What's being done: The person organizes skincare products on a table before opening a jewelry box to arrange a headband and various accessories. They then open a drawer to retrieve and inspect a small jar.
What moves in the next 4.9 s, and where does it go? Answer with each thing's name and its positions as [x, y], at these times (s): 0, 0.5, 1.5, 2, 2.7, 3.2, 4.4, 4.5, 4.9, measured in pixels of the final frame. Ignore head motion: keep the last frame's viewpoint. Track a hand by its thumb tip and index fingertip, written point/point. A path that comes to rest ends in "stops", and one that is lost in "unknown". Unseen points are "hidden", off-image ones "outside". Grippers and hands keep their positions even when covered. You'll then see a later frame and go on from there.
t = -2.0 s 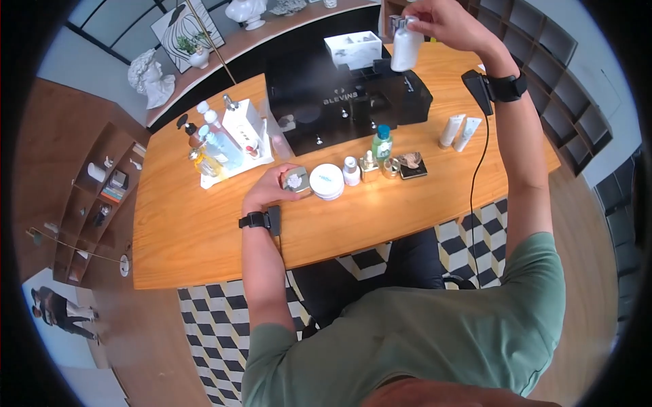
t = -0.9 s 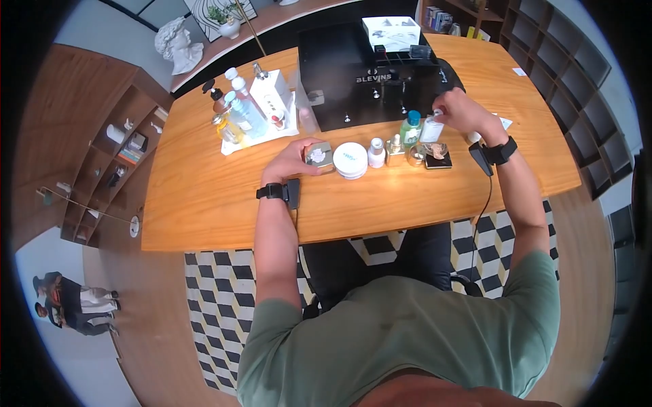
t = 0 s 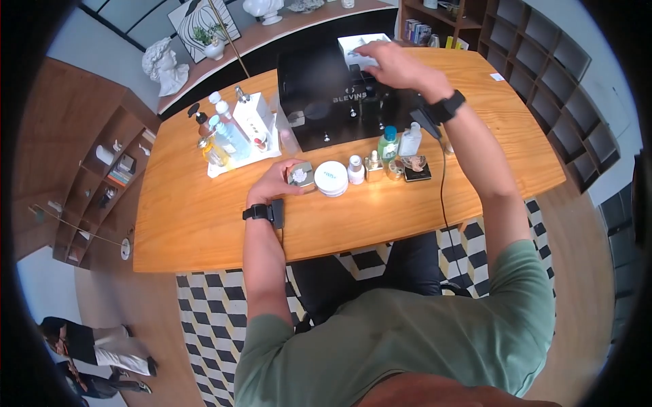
dark rectangular lipstick: [354, 70] [358, 62] [433, 129] [427, 136] stops
dark square compact case: hidden hidden hidden hidden hidden hidden [397, 68] [396, 66] [411, 52]
right hand: [368, 64]/[356, 48] [364, 49]/[358, 40] [440, 124]/[434, 118] [436, 130]/[429, 127] [437, 133]/[428, 131] [433, 97]/[426, 88] [402, 65]/[396, 62] [404, 62]/[399, 59] [422, 44]/[421, 39]

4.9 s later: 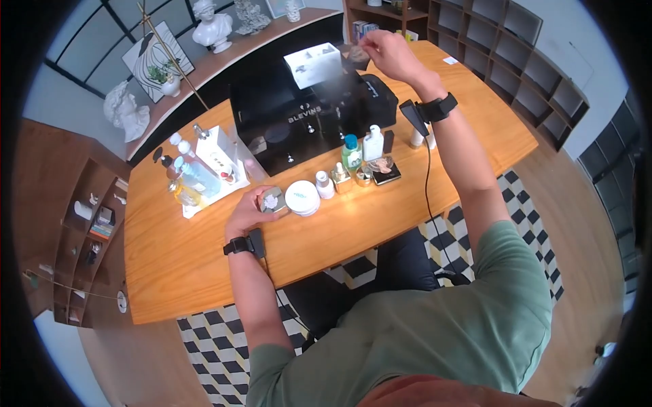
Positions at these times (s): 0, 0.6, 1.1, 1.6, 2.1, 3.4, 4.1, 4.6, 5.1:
dark square compact case: [356, 57] [391, 108] [396, 118] [399, 138] [400, 143] hidden [405, 145] stops
right hand: [365, 46]/[364, 42] [398, 100]/[396, 100] [395, 115]/[402, 111] [401, 127]/[404, 129] [406, 134]/[409, 137] [357, 138]/[365, 142] [354, 140]/[356, 138] [352, 142]/[351, 134] [351, 143]/[350, 136]

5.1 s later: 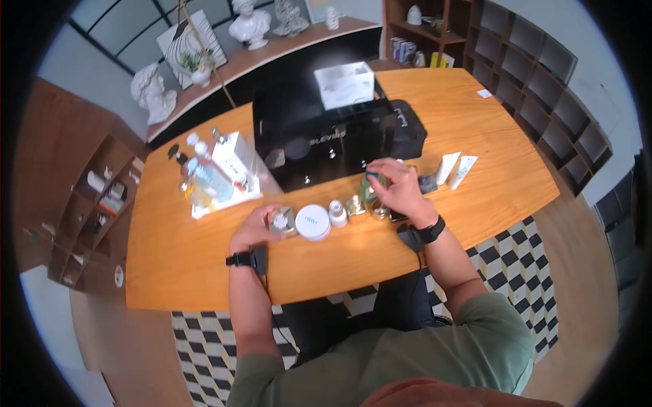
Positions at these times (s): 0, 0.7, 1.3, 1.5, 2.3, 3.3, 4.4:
round white cream jar: [313, 222] [313, 222] [313, 222] [313, 222] [310, 217] [267, 95] [276, 111]
left hand: [285, 240]/[288, 210] [281, 240]/[286, 210] [283, 244]/[280, 211] [294, 239]/[288, 204] [310, 236]/[311, 205] [267, 104]/[264, 81] [279, 120]/[275, 98]

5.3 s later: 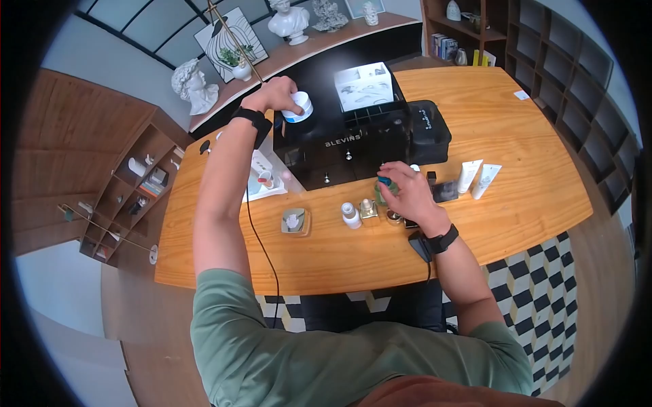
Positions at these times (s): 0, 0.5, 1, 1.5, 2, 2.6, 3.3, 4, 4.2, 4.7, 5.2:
square glass perfume bottle with flower cap: [295, 222] [295, 222] [295, 222] [295, 222] [295, 222] [295, 222] [295, 222] [292, 224] [295, 222] [287, 203] [307, 97]
left hand: [297, 113]/[292, 94] [300, 113]/[293, 96] [303, 114]/[294, 96] [302, 114]/[293, 99] [300, 114]/[289, 96] [300, 117]/[290, 98] [293, 104]/[277, 94] [294, 242]/[291, 211] [298, 240]/[295, 211] [286, 219]/[283, 188] [309, 105]/[304, 84]

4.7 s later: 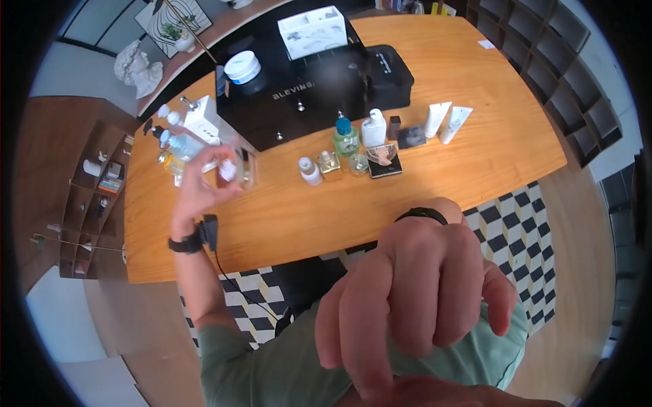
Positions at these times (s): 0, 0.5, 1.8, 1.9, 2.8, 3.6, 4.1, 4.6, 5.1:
square glass perfume bottle with flower cap: [237, 169] [249, 50] [268, 46] [268, 48] [268, 50] stops
left hand: [238, 187]/[230, 152] [252, 57]/[246, 36] [266, 55]/[266, 42] [266, 55]/[266, 43] [268, 58]/[265, 34] [271, 61]/[272, 47] stops
right hand: [511, 317]/[432, 320] [537, 277]/[476, 307] [496, 338]/[485, 283] [498, 336]/[485, 283] [499, 340]/[486, 283] [488, 336]/[478, 278] [496, 331]/[484, 273] [498, 333]/[486, 277] [483, 340]/[479, 282]

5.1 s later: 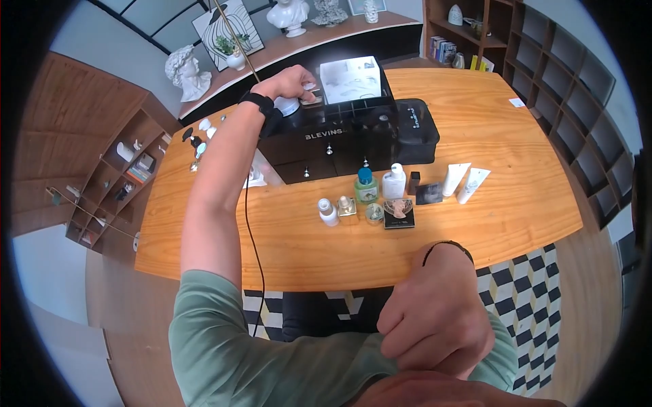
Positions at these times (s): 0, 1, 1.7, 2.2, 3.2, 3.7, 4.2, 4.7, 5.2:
left hand: [311, 99]/[313, 87] [308, 100]/[311, 87] [289, 131]/[281, 108] [293, 203]/[287, 187] [314, 98]/[308, 83] [316, 96]/[306, 82] [314, 208]/[322, 175] [325, 220]/[331, 196] [325, 224]/[334, 205]
right hand: [438, 388]/[448, 335] [430, 378]/[445, 337] [416, 375]/[441, 353] [424, 390]/[432, 364] [449, 384]/[467, 348] [445, 389]/[463, 349] [413, 398]/[416, 372] [368, 388]/[372, 371] [326, 388]/[346, 377]

